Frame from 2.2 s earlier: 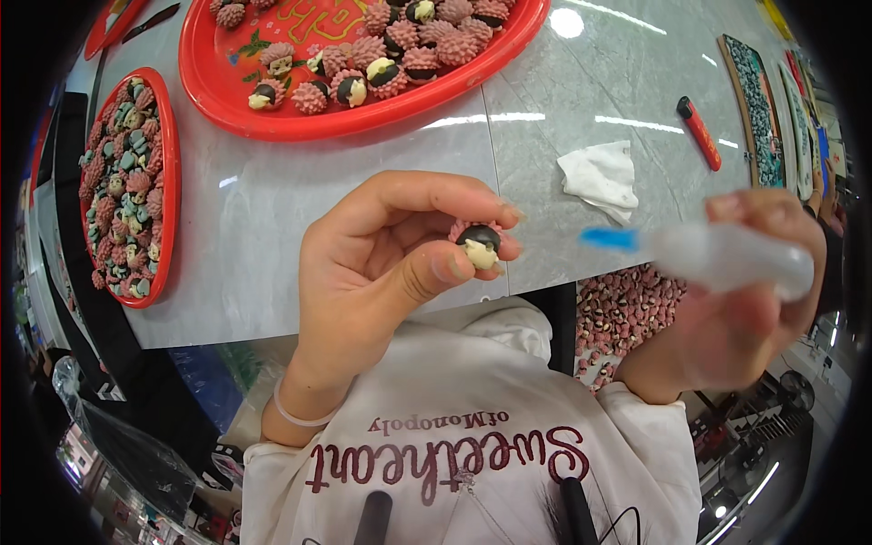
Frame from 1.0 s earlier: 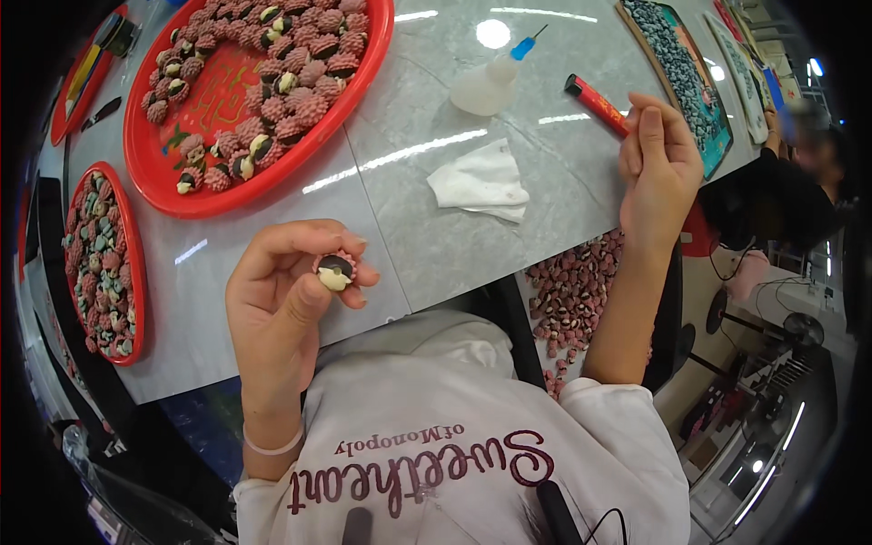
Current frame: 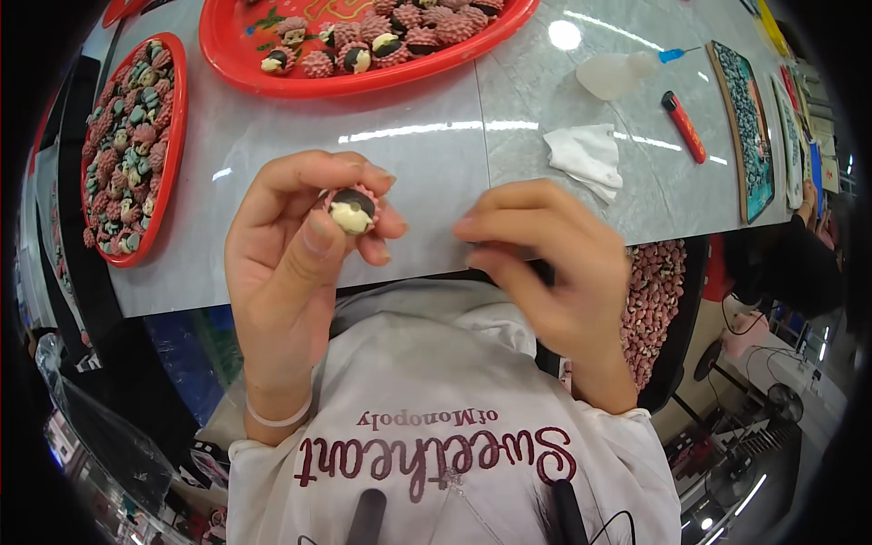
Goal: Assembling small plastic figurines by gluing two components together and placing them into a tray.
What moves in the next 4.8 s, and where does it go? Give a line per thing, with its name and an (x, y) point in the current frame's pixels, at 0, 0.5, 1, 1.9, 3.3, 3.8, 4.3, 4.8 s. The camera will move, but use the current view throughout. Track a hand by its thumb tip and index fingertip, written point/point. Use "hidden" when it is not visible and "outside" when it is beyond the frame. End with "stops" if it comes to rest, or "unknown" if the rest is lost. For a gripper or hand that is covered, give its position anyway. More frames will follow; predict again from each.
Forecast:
teal tray of blue figurine bodies: (744, 128) (744, 128) (744, 128) (744, 128) (744, 128) (744, 128) (743, 128) (713, 115)
pink-capped figurine head: (353, 210) (445, 270) (477, 299) (466, 279) (460, 282) (208, 197) hidden hidden
blue-grey figurine body: (548, 222) (551, 244) (550, 237) (540, 220) (491, 285) (217, 206) hidden hidden
left hand: (320, 219)/(352, 164) (428, 293)/(440, 217) (479, 346)/(472, 252) (468, 309)/(458, 236) (440, 321)/(446, 248) (230, 227)/(229, 169) (107, 148)/(102, 120) (115, 148)/(111, 118)
right hand: (491, 254)/(480, 225) (588, 237)/(542, 211) (578, 248)/(544, 201) (547, 237)/(568, 195) (489, 306)/(524, 288) (579, 271)/(597, 210) (741, 198)/(747, 205) (719, 231)/(722, 227)

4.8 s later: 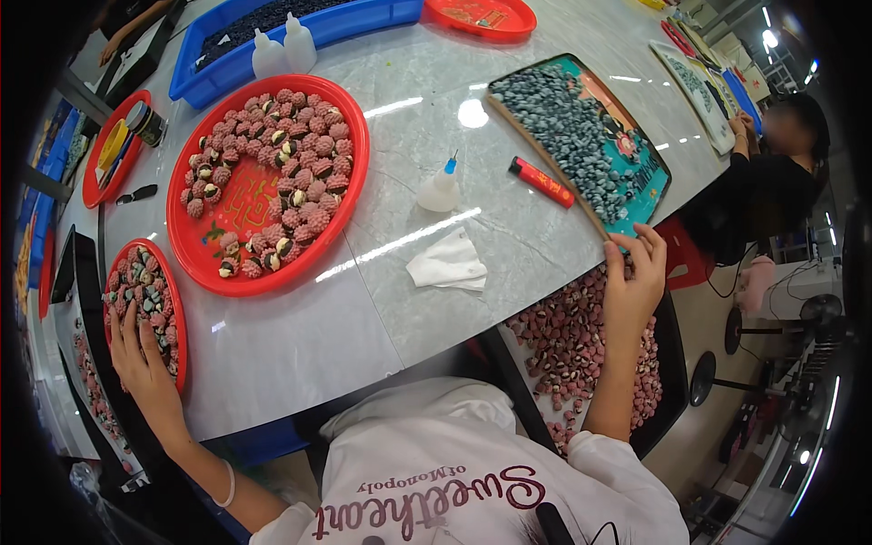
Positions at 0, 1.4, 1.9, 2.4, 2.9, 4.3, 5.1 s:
glue bottle with blue needle tip: (439, 191) (439, 191) (479, 231) (650, 268) (609, 278) (506, 223) (506, 223)
teal tray of blue figurine bodies: (582, 140) (605, 147) stops
pink-capped figurine head: hidden hidden (319, 216) (453, 355) (459, 366) (461, 366) (500, 413)
left hand: (142, 330)/(130, 306) (347, 234)/(342, 212) (318, 236)/(325, 202) (455, 370)/(441, 326) (456, 383)/(443, 329) (464, 381)/(437, 346) (508, 439)/(471, 370)
right hand: (623, 245)/(626, 239) (590, 224)/(599, 188) (519, 238)/(508, 201) (683, 292)/(648, 217) (655, 274)/(598, 214) (650, 175)/(651, 157) (548, 411)/(558, 375)

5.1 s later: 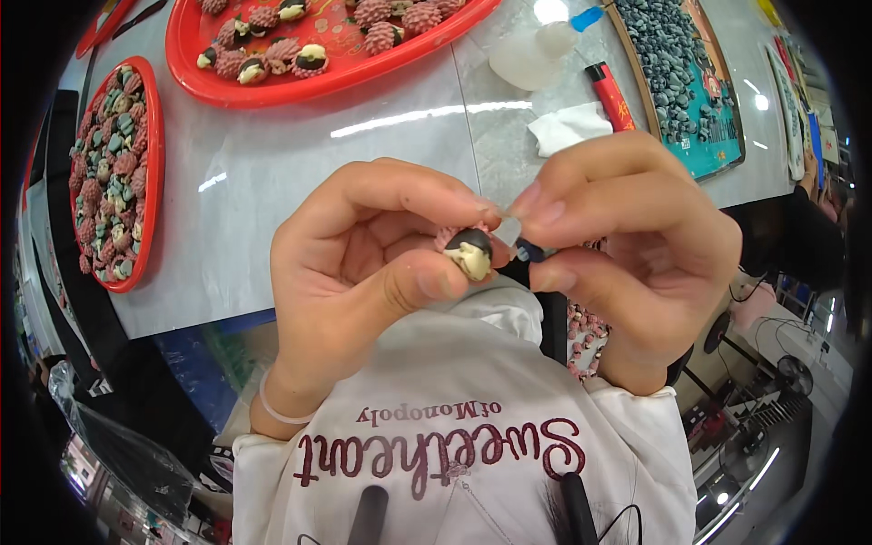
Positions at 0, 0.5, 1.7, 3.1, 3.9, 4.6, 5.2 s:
glue bottle with blue needle tip: (533, 56) (533, 56) (584, 75) (631, 184) (496, 68) (510, 73) (510, 73)
blue-grey figurine body: (533, 249) (492, 267) hidden hidden hidden hidden hidden
pink-capped figurine head: hidden hidden outside (422, 191) (397, 195) (418, 207) (474, 256)
blue-grey figurine body: hidden hidden hidden hidden hidden (756, 145) (604, 235)
left hand: (467, 285)/(446, 190) (455, 322)/(443, 225) (269, 13)/outside (415, 201)/(432, 148) (380, 215)/(386, 167) (402, 216)/(405, 171) (475, 280)/(455, 198)
right hand: (532, 283)/(562, 229) (509, 273)/(555, 255) (563, 91)/(578, 35) (695, 243)/(689, 116) (541, 104)/(558, 57) (758, 157)/(749, 119) (641, 253)/(606, 194)

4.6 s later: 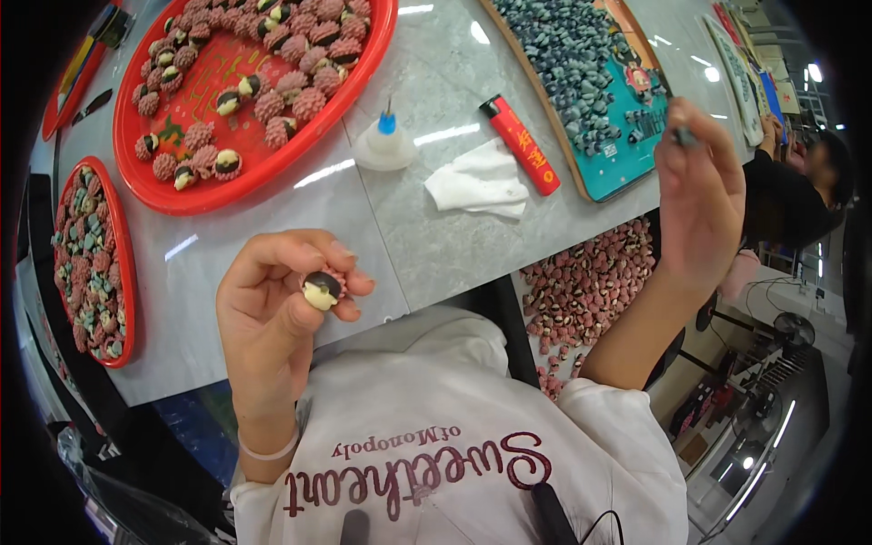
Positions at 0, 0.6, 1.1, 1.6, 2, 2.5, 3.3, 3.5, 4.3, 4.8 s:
glue bottle with blue needle tip: (386, 144) (386, 144) (386, 144) (386, 144) (386, 144) (548, 192) (470, 353) (481, 391) (414, 146) (401, 143)
pink-capped figurine head: (323, 289) (361, 331) (366, 344) (316, 304) hidden hidden hidden hidden hidden hidden
blue-grey figurine body: (683, 135) (480, 291) (414, 338) (337, 307) hidden hidden hidden hidden hidden hidden
pink-capped figurine head: hidden hidden hidden hidden hidden (189, 259) (338, 331) (341, 330) (344, 313) (323, 288)
left hand: (303, 305)/(314, 254) (348, 358)/(350, 277) (350, 388)/(352, 293) (345, 337)/(321, 267) (94, 195)/(98, 148) (164, 238)/(218, 197) (321, 354)/(342, 285) (326, 350)/(345, 286) (318, 337)/(329, 283) (299, 303)/(312, 255)
right hand: (686, 147)/(672, 109) (513, 306)/(483, 248) (421, 369)/(437, 340) (367, 355)/(370, 316) (438, 174)/(452, 106) (599, 230)/(552, 148) (570, 381)/(557, 223) (586, 403)/(588, 243) (456, 154)/(467, 109) (654, 111)/(655, 96)

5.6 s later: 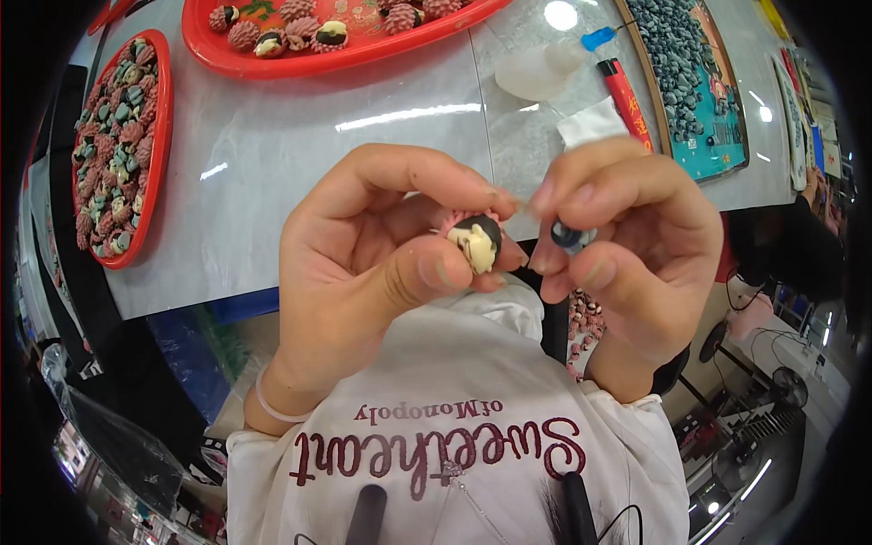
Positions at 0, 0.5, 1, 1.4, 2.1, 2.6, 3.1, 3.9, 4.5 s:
glue bottle with blue needle tip: (541, 69) (541, 69) (541, 69) (541, 69) (610, 92) (688, 189) (674, 206) (673, 274) (725, 187)
pink-capped figurine head: (473, 241) (485, 259) (470, 226) hidden hidden hidden hidden hidden hidden
blue-grey figurine body: (572, 234) (531, 262) (501, 233) hidden hidden hidden hidden hidden hidden
pink-capped figurine head: hidden hidden hidden hidden outside (441, 201) (442, 211) (464, 236) (466, 229)
left hand: (460, 265)/(457, 179) (480, 291)/(467, 202) (513, 301)/(479, 182) (101, 128)/(93, 90) outside (421, 210)/(444, 157) (441, 224)/(458, 167) (465, 253)/(467, 188) (456, 254)/(468, 183)
right hand: (592, 253)/(589, 196) (525, 286)/(570, 254) (497, 262)/(528, 233) (720, 224)/(689, 180) (609, 110)/(609, 68) (725, 243)/(697, 133) (727, 244)/(677, 139) (709, 382)/(742, 215) (745, 221)/(720, 139)

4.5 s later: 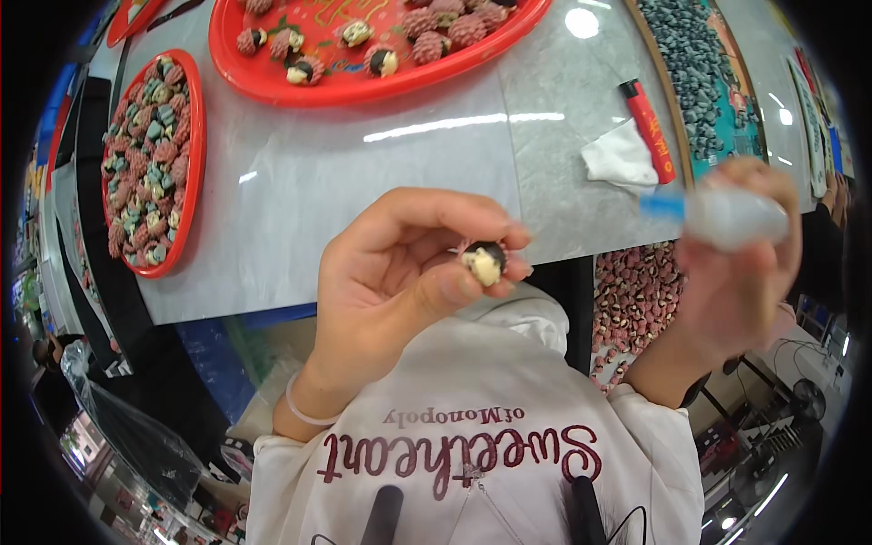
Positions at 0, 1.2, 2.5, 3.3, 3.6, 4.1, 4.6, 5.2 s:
glue bottle with blue needle tip: (729, 218) (585, 114) (585, 114) (585, 114) (585, 114) (661, 154) (709, 225) (663, 320)
pink-capped figurine head: (482, 262) (519, 261) (444, 244) hidden hidden hidden hidden hidden
blue-grey figurine body: hidden (693, 263) (468, 256) hidden hidden hidden hidden hidden
pink-capped figurine head: hidden hidden hidden hidden hidden (376, 46) (482, 240) (481, 270)
left hand: (473, 285)/(485, 217) (518, 275)/(504, 207) (462, 285)/(461, 210) (336, 37)/(366, 22) outside (381, 63)/(373, 25) (469, 250)/(477, 200) (478, 280)/(486, 227)
right hand: (748, 251)/(730, 163) (722, 277)/(701, 227) (487, 348)/(494, 253) (682, 173)/(676, 150) (638, 136)/(649, 99) (665, 170)/(651, 107) (753, 273)/(723, 148) (646, 373)/(711, 248)

